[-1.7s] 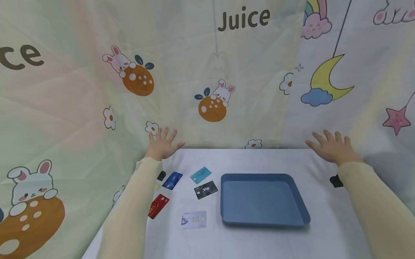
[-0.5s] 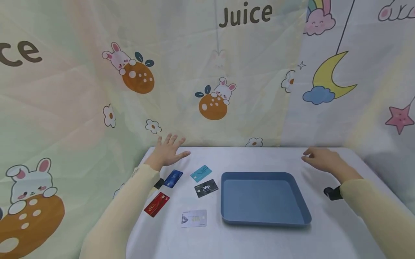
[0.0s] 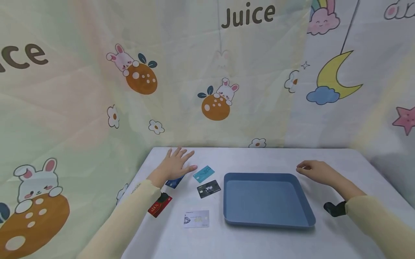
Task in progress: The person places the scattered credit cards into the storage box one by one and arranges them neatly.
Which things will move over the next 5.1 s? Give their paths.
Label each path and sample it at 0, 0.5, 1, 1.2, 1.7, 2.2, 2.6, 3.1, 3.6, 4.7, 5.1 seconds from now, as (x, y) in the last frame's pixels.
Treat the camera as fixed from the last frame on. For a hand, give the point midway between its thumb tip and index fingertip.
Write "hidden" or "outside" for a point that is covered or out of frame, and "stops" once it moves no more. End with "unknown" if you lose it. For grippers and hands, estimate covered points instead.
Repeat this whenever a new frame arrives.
dark blue VIP card: (174, 183) (175, 180) (177, 177) (177, 176) (177, 177) (179, 176) (180, 175) (183, 170) (192, 170) (217, 174) (227, 179)
left hand: (196, 160) (196, 176) (182, 176) (179, 178) (176, 180) (176, 181) (178, 179) (182, 174) (192, 172) (218, 177) (228, 182)
right hand: (302, 171) (299, 178) (300, 183) stops

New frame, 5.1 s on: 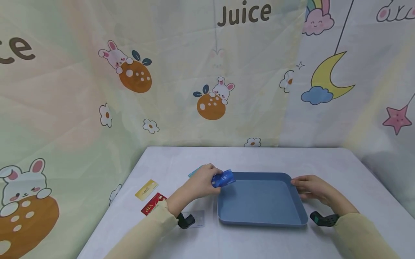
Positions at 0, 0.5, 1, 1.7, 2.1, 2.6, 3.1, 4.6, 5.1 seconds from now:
dark blue VIP card: (223, 178) (242, 188) (257, 195) (269, 205) (276, 208) (280, 212) (284, 214) stops
left hand: (223, 182) (243, 192) (257, 199) (269, 209) (276, 213) (281, 216) (284, 218) (285, 216) (279, 214)

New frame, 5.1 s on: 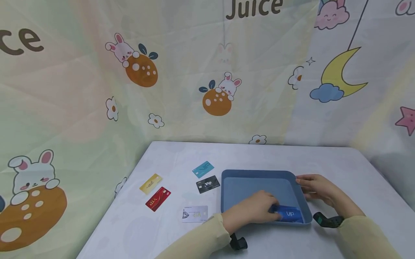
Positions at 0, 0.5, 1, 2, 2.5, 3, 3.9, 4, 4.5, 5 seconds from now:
left hand: (283, 213) (272, 206) (260, 193) (223, 176) (204, 175) (186, 176) (163, 179) (162, 180) (156, 181) (154, 181)

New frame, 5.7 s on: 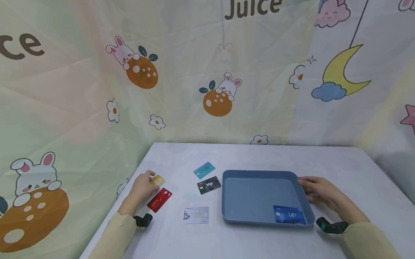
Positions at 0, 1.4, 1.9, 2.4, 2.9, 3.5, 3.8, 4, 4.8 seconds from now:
gold VIP card: (157, 181) (164, 179) (170, 174) (180, 171) (190, 169) (201, 169) (208, 169) (210, 169) (224, 172)
left hand: (156, 182) (162, 180) (170, 176) (180, 172) (191, 171) (202, 171) (208, 172) (211, 172) (225, 175)

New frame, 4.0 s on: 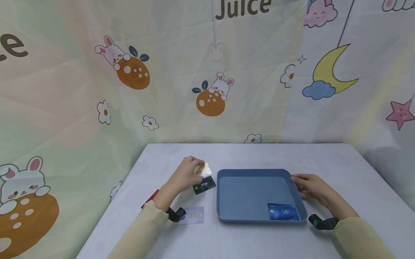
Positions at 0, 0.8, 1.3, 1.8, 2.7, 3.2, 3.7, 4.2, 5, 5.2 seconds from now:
gold VIP card: (202, 170) (217, 173) (224, 174) (227, 174) (236, 175) (243, 176) (246, 180) (254, 183) (263, 191) (265, 194)
left hand: (205, 172) (219, 175) (226, 176) (231, 176) (231, 169) (235, 174) (241, 178) (248, 179) (256, 187) (258, 189)

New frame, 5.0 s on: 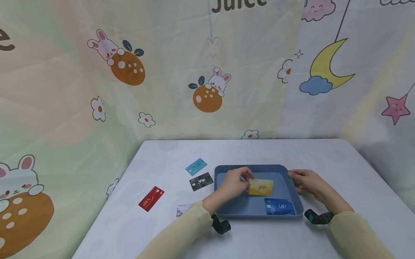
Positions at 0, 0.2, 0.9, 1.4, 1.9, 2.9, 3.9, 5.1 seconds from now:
gold VIP card: (261, 187) (262, 190) (269, 189) (274, 191) stops
left hand: (254, 183) (255, 185) (261, 186) (266, 186) (268, 187) (268, 188) (253, 169) (212, 176)

